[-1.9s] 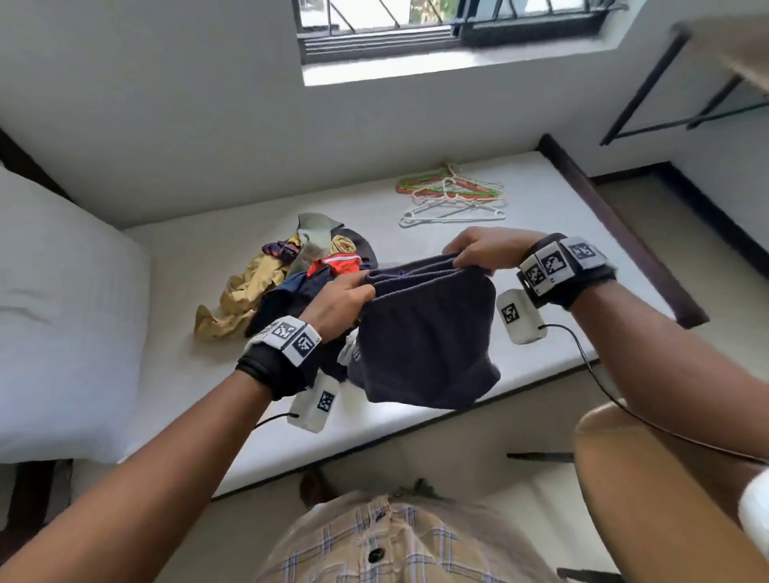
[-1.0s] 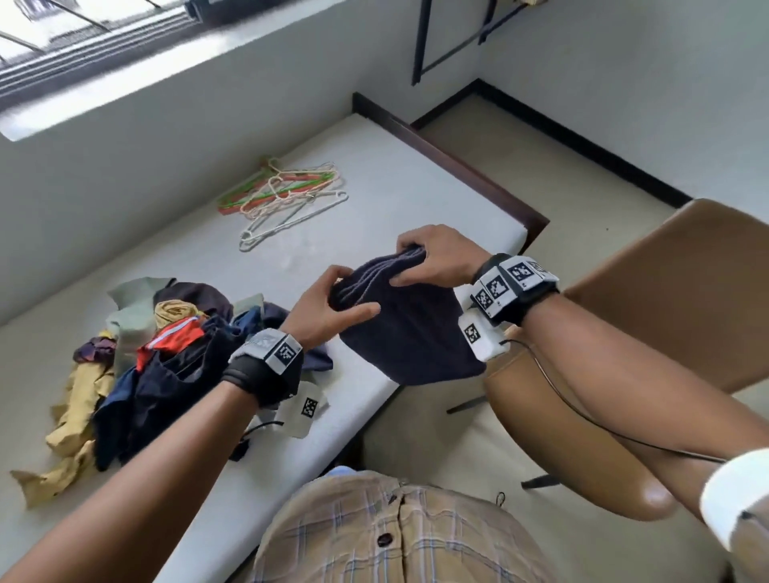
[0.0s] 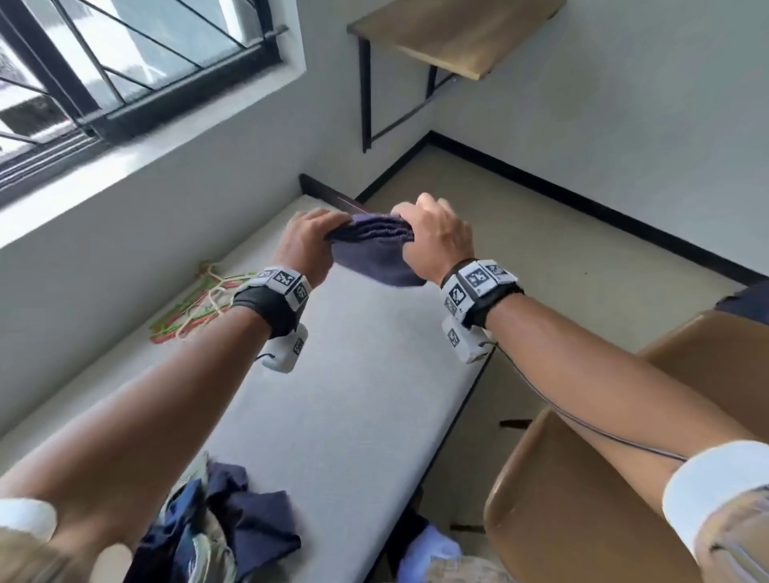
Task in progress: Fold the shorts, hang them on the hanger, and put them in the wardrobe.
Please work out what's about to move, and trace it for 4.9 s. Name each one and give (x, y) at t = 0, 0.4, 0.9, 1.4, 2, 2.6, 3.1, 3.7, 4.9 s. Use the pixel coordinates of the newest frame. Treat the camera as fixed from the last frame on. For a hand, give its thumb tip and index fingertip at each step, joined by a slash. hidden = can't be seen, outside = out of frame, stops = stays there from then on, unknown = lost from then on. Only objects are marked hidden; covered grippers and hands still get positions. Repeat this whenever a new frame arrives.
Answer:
navy shorts: (375, 249) (353, 367) (351, 406) (352, 417) (354, 414) (355, 414) (357, 413) (356, 413) (356, 443)
left hand: (325, 237)/(347, 222) (299, 434)/(324, 423) (302, 490)/(309, 479) (347, 375)/(348, 348) (346, 353)/(355, 329) (350, 392)/(350, 369) (336, 467)/(344, 422) (322, 500)/(328, 453) (311, 512)/(310, 509)
right hand: (415, 230)/(397, 218) (381, 439)/(366, 424) (381, 465)/(376, 466) (384, 352)/(393, 346) (389, 350)/(399, 346) (393, 398)/(409, 370) (386, 429)/(409, 416) (355, 464)/(361, 436) (366, 512)/(367, 500)

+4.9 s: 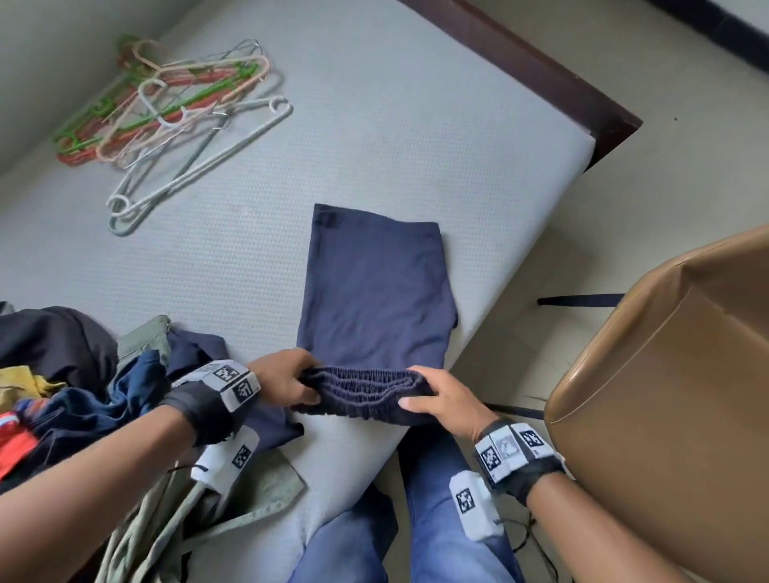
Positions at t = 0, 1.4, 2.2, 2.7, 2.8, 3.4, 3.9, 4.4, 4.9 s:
navy shorts: (376, 313) (380, 268) (385, 276) stops
white plastic hanger: (192, 142) (192, 142) (192, 142) (248, 171) (238, 161) (197, 125) (409, 134) (404, 149) (421, 150)
left hand: (315, 400)/(314, 394) (356, 269)/(340, 235) (237, 278)/(171, 234) (238, 277)/(178, 231) (237, 279)/(177, 229) (227, 281)/(204, 260) (334, 212)/(336, 208) (397, 232)/(404, 195) (391, 232)/(391, 216)
right hand: (396, 402)/(394, 385) (402, 295)/(406, 266) (227, 182)/(210, 162) (250, 191)/(249, 189) (240, 173)/(239, 173) (219, 90)/(222, 101) (423, 170)/(417, 174) (472, 180)/(482, 162) (479, 193)/(467, 189)

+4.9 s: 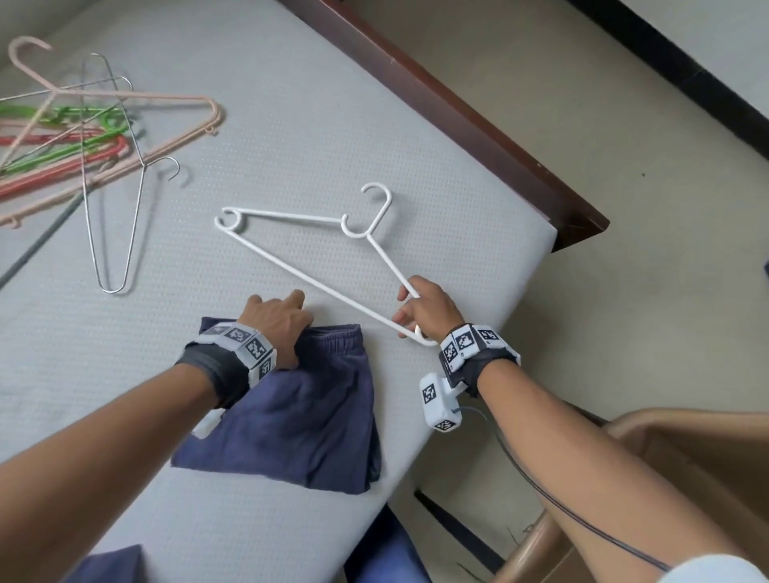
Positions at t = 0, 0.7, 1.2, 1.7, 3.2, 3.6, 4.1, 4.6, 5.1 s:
navy shorts: (294, 409) (302, 424) (285, 412) (289, 416) (170, 522) hidden hidden hidden hidden
white plastic hanger: (342, 252) (276, 350) (295, 415) (284, 459) (143, 377) hidden hidden hidden hidden
left hand: (299, 359)/(304, 333) (261, 397)/(273, 353) (200, 355)/(214, 340) (284, 385)/(288, 356) (43, 498)/(23, 423) unknown
right hand: (414, 309)/(400, 303) (385, 408)/(372, 419) (396, 428)/(395, 440) (385, 439)/(387, 453) (338, 457)/(302, 434) unknown

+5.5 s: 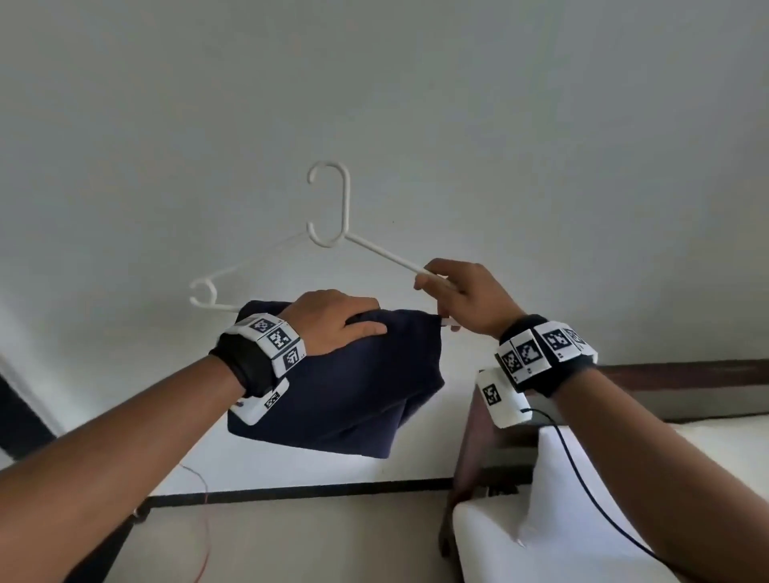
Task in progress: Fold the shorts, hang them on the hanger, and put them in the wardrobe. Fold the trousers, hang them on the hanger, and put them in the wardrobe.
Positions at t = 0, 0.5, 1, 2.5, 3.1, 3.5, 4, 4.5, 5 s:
navy shorts: (348, 379) (103, 314) outside outside outside outside outside hidden hidden
white plastic hanger: (324, 267) (25, 220) outside outside outside outside outside hidden hidden
left hand: (384, 325)/(365, 326) (119, 281)/(95, 295) outside outside outside outside outside (22, 418)/(30, 416) (278, 487)/(284, 490)
right hand: (421, 276)/(425, 293) (161, 228)/(166, 245) outside outside outside outside outside (93, 413)/(101, 419) (357, 557)/(356, 568)

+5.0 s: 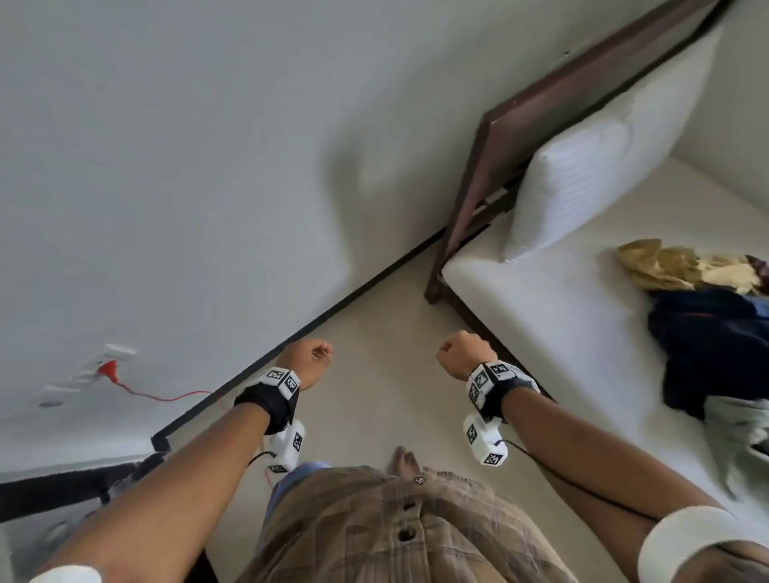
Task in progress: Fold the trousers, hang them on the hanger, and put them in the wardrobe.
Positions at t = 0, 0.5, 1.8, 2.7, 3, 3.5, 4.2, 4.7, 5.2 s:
navy trousers: (711, 349) (711, 349) (733, 364) outside outside outside outside (712, 410) (768, 449)
left hand: (327, 360)/(333, 358) (521, 309)/(525, 312) outside outside outside outside outside (655, 339)/(679, 332) outside
right hand: (439, 356)/(442, 363) (594, 352)/(587, 352) outside outside outside unknown

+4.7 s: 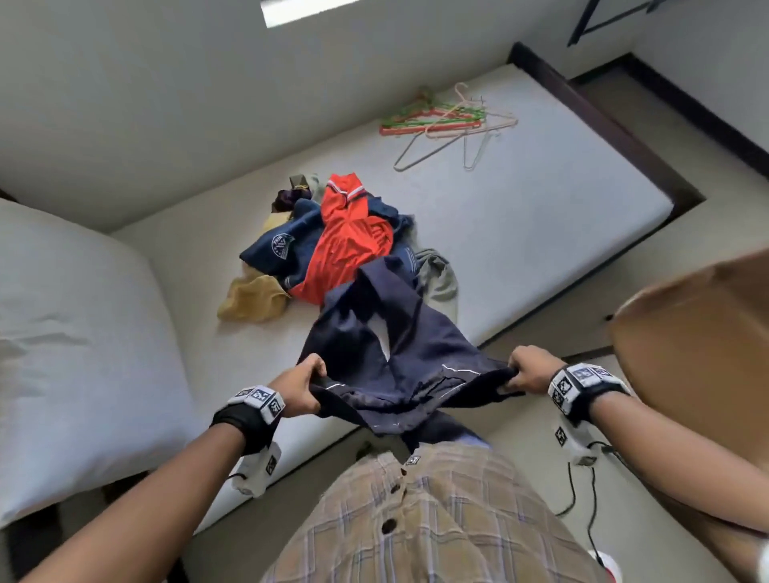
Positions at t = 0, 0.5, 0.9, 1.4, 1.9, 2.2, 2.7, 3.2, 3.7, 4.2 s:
navy trousers: (396, 355) (439, 315) outside outside (488, 222) (484, 223) (483, 230) (482, 233) (482, 235) (480, 240)
left hand: (322, 414)/(320, 382) (380, 262)/(391, 258) outside outside (377, 260)/(395, 254) (401, 272)/(398, 260) (422, 253)/(418, 245) (425, 249)/(420, 239) (436, 251)/(427, 247) (449, 286)/(444, 289)
right hand: (502, 393)/(521, 386) (541, 305)/(551, 301) outside outside (502, 340)/(494, 322) (468, 329)/(479, 316) (472, 297)/(473, 295) (434, 310)/(445, 295) (438, 310)/(445, 301) (452, 308)/(449, 302)

